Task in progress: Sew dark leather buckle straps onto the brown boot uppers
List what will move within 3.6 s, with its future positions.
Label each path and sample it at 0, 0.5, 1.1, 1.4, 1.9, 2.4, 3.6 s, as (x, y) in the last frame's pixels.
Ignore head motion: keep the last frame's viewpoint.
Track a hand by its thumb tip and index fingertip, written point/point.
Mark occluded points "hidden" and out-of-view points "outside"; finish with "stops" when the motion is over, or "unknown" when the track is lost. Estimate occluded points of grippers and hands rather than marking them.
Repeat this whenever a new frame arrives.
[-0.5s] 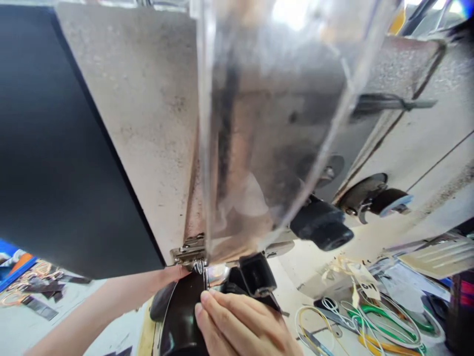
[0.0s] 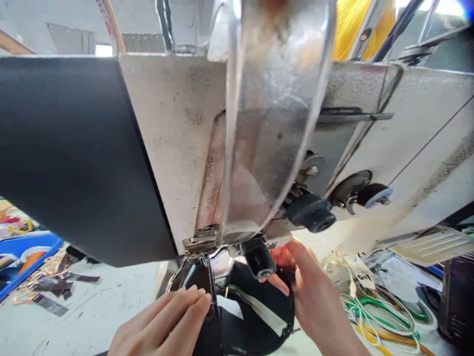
dark brown leather boot upper: (233, 309) (225, 314) (212, 320) (203, 317) (208, 313) (208, 314) (220, 307)
right hand: (288, 231)/(274, 278) (249, 301)/(248, 335) (206, 296)/(210, 297) (210, 289)/(208, 289) (220, 284)/(215, 296) (217, 274)/(212, 285) (253, 254)/(248, 258)

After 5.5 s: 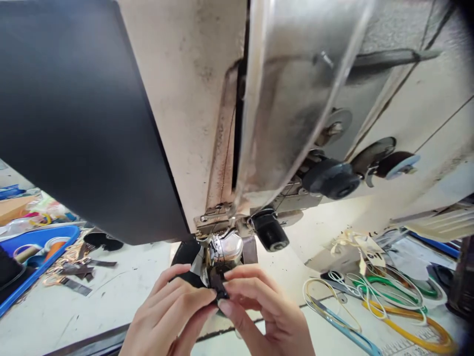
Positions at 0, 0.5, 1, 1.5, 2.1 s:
dark brown leather boot upper: (207, 282) (211, 281) (211, 291) (208, 275) (209, 274)
left hand: (203, 303)/(212, 305) (208, 303)/(215, 309) (203, 317)/(217, 309) (210, 278)/(210, 280) (206, 244)/(204, 243)
right hand: (224, 299)/(222, 298) (227, 309)/(229, 302) unknown

